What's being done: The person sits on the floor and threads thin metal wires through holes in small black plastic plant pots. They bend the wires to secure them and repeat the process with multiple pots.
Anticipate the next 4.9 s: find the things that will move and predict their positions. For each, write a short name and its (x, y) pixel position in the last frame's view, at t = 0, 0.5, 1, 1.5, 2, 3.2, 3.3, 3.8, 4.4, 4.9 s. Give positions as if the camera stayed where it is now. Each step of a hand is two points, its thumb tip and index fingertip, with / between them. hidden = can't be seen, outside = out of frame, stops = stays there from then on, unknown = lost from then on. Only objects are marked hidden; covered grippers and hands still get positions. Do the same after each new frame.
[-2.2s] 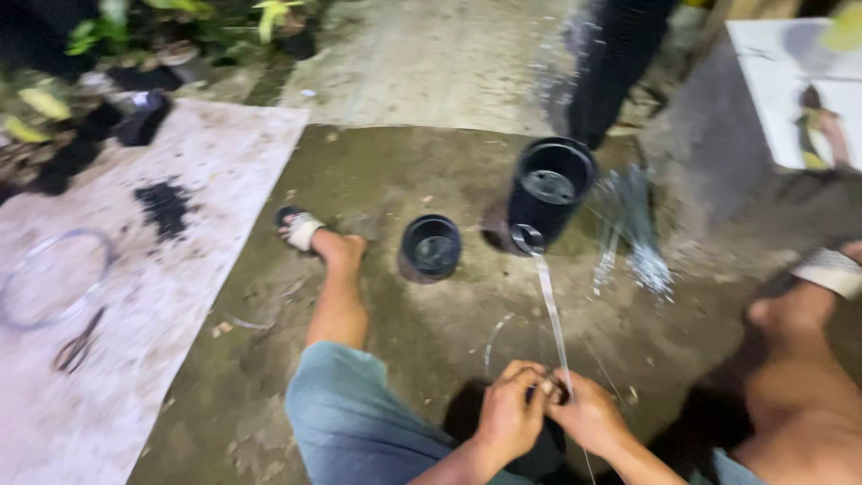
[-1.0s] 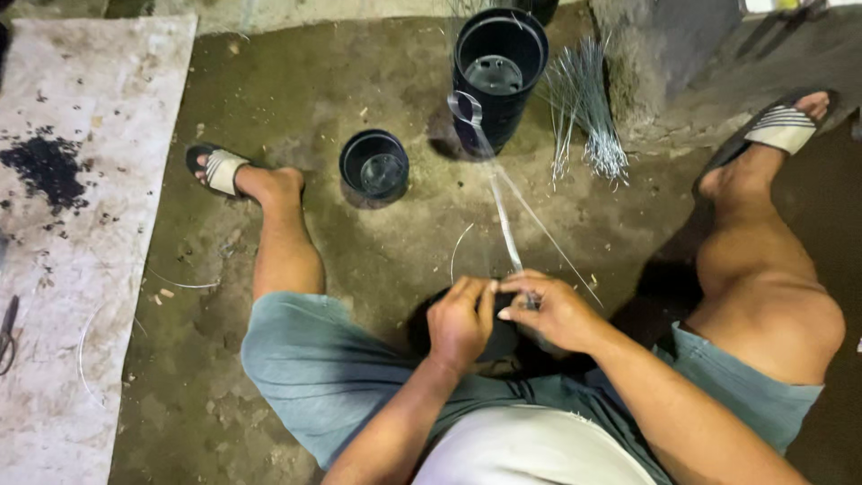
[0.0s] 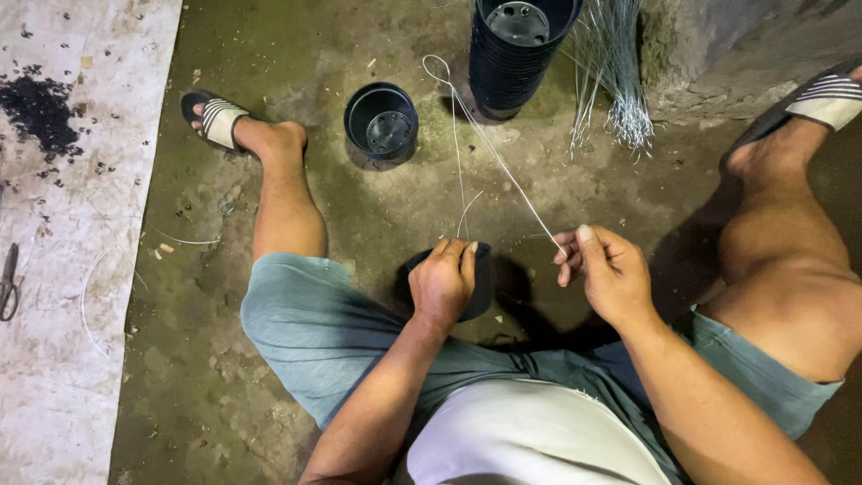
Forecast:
small black plastic pot: (466, 284) (479, 290) (481, 299) (476, 292) (479, 291) (486, 294) (493, 286) (506, 248) (502, 247) (504, 296)
three-strand wire hanger: (474, 148) (477, 134) (481, 151) (480, 167) (473, 166) (481, 161) (475, 161) (456, 175) stops
left hand: (474, 246)/(468, 247) (470, 245)/(465, 255) (435, 230)/(445, 252) (416, 227)/(434, 246) (418, 228)/(436, 247) (427, 227)/(442, 232) (434, 237)/(429, 229) (512, 285)/(511, 272) (509, 289)/(507, 286) (505, 282)/(499, 272)
right hand: (580, 232)/(557, 241) (562, 250)/(555, 238) (553, 247)/(547, 235) (541, 253)/(534, 241) (532, 254)/(528, 242) (519, 280)/(525, 277) (522, 277)/(528, 274) (521, 282)/(527, 273) (521, 288)/(524, 280) (518, 290)/(513, 273)

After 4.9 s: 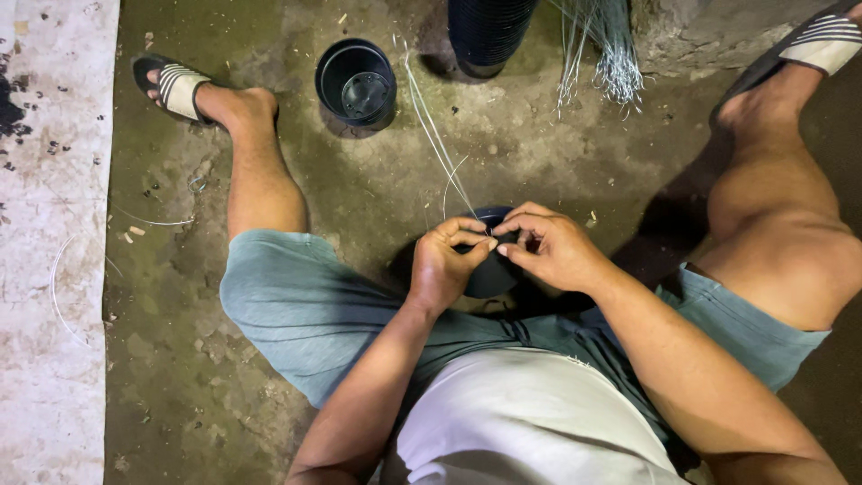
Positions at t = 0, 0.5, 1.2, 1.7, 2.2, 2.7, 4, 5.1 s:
small black plastic pot: (490, 259) (488, 271) (482, 282) (488, 296) (485, 291) (484, 262) outside outside
three-strand wire hanger: (434, 135) (419, 150) (427, 154) (437, 163) (448, 153) (447, 138) outside hidden
left hand: (491, 245)/(484, 235) (489, 248)/(490, 247) (484, 237)/(482, 238) (491, 253)/(491, 248) (492, 252)/(491, 252) (476, 239)/(475, 238) (404, 194)/(380, 158) (447, 178)/(435, 158)
right hand: (504, 252)/(499, 234) (498, 247)/(497, 247) (493, 260)/(499, 260) (491, 265)/(495, 263) (496, 280)/(495, 277) (487, 270)/(488, 260) outside (542, 123)/(541, 111)

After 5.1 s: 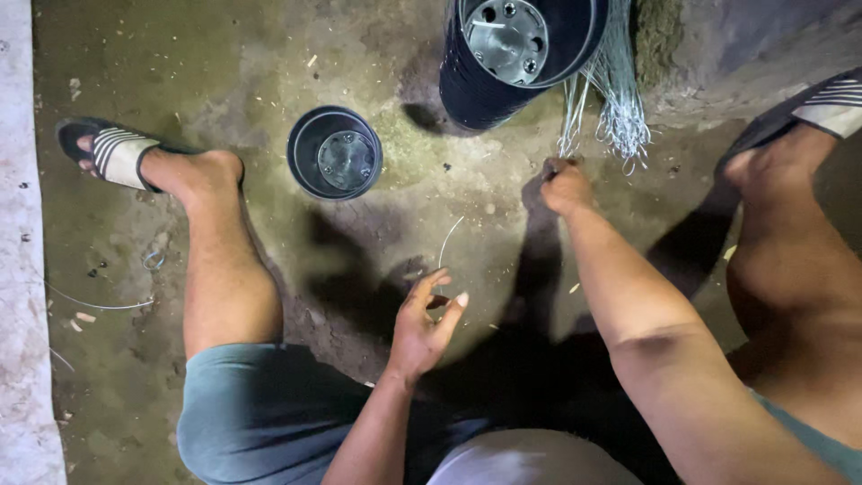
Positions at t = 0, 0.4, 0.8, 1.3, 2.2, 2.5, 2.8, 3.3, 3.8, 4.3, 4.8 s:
three-strand wire hanger: (566, 128) (564, 140) (471, 284) (448, 312) (473, 368) (483, 358) (508, 381) (528, 393) (515, 393) (579, 331) (522, 330)
left hand: (463, 303)/(445, 271) (463, 314)/(445, 283) (450, 314)/(442, 300) (447, 335)/(452, 318) (471, 314)/(476, 302) (504, 311)/(507, 298) (582, 346)/(577, 334) (637, 374)/(637, 355) (614, 351)/(614, 337) (571, 353)/(573, 335) (513, 350)/(510, 342)
right hand: (549, 182)/(546, 166) (554, 197)/(554, 192) (470, 307)/(462, 314) (466, 418)/(466, 415) (478, 436)/(474, 428) (492, 422)/(488, 408) (649, 348)/(643, 302) (653, 368)/(654, 352) (644, 359)/(653, 352) (655, 251)/(654, 249) (669, 254)/(672, 247)

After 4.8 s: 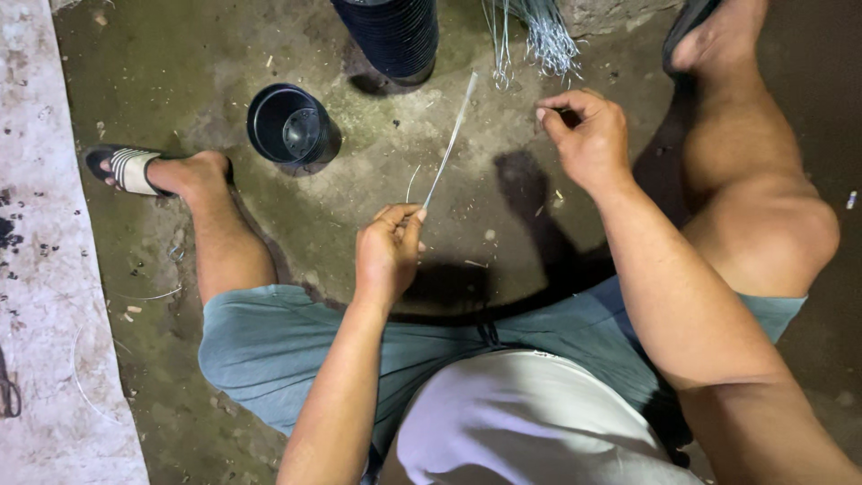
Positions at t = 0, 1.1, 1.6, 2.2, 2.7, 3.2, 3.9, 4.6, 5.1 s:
three-strand wire hanger: (428, 199) (443, 205) (466, 215) (454, 213) (443, 163) (440, 159) (437, 149) (431, 218) (412, 219)
left hand: (422, 216)/(423, 214) (435, 203)/(434, 185) (429, 197)/(432, 177) (415, 181)/(427, 165) (461, 208)/(467, 195) (462, 204)/(462, 188) (459, 200)/(467, 191) (404, 195)/(408, 174) (384, 200)/(386, 180)
right hand: (541, 109)/(542, 102) (464, 211)/(461, 211) (468, 198)/(465, 200) (476, 231)/(463, 227) (475, 204)/(471, 197) (480, 203)/(474, 202) (471, 206)/(466, 207) (477, 238)/(470, 236) (494, 206)/(489, 203)

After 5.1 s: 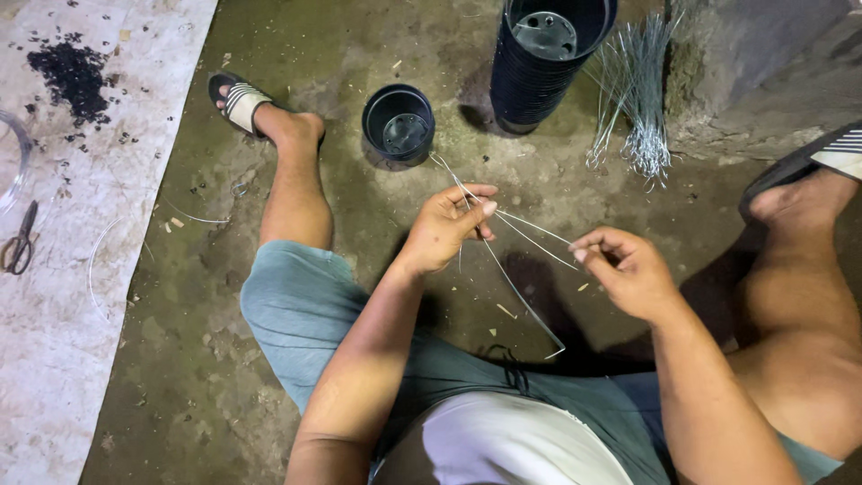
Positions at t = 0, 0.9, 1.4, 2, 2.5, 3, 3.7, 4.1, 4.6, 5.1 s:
three-strand wire hanger: (501, 236) (488, 238) (483, 239) (488, 227) (486, 221) (548, 141) (508, 160) (501, 133) (534, 86) (484, 103)
small black plastic pot: (399, 123) (399, 123) (399, 123) (399, 123) (399, 123) (399, 123) (399, 124) (392, 112) (465, 237) (486, 250)
left hand: (490, 209)/(495, 193) (469, 200)/(473, 198) (470, 199)/(485, 191) (468, 200)/(478, 186) (437, 186)/(446, 165) (406, 150)/(399, 140) (421, 145)/(416, 142) (408, 133)/(409, 131) (442, 223)/(448, 215) (473, 251)/(479, 241)
right hand: (578, 255)/(573, 251) (574, 279)/(559, 271) (554, 287)/(548, 274) (561, 275)/(556, 268) (555, 305)/(550, 300) (559, 284)/(546, 278) (551, 271)/(535, 263) (544, 249)/(529, 232) (520, 233)/(521, 202) (505, 241)/(503, 214)

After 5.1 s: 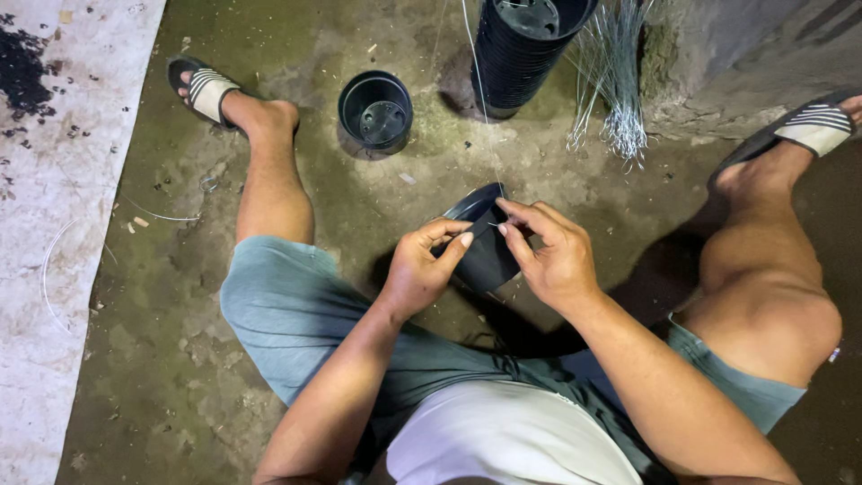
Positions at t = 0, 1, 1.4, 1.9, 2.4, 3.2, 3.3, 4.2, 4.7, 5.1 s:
three-strand wire hanger: (481, 88) (446, 147) (425, 153) (432, 180) (427, 174) (427, 183) (430, 188) (493, 148) (461, 160) (488, 151)
small black plastic pot: (478, 240) (466, 236) (484, 240) (513, 256) (515, 268) (501, 269) (495, 268) (478, 279) (469, 277) (475, 295)
left hand: (469, 240)/(475, 230) (477, 254)/(478, 241) (483, 259)/(485, 246) (481, 247)/(484, 233) (477, 248)/(476, 243) (484, 275)/(490, 271) (482, 273)/(486, 270) (492, 273)/(491, 254) (479, 252)/(477, 251) (490, 259)/(487, 256)
right hand: (504, 229)/(501, 202) (504, 242)/(496, 220) (504, 246)/(496, 226) (500, 244)/(502, 236) (504, 260)/(513, 240) (497, 284)/(508, 273) (497, 282)/(507, 268) (497, 264)/(494, 265) (495, 266)/(495, 265) (491, 269)/(502, 267)

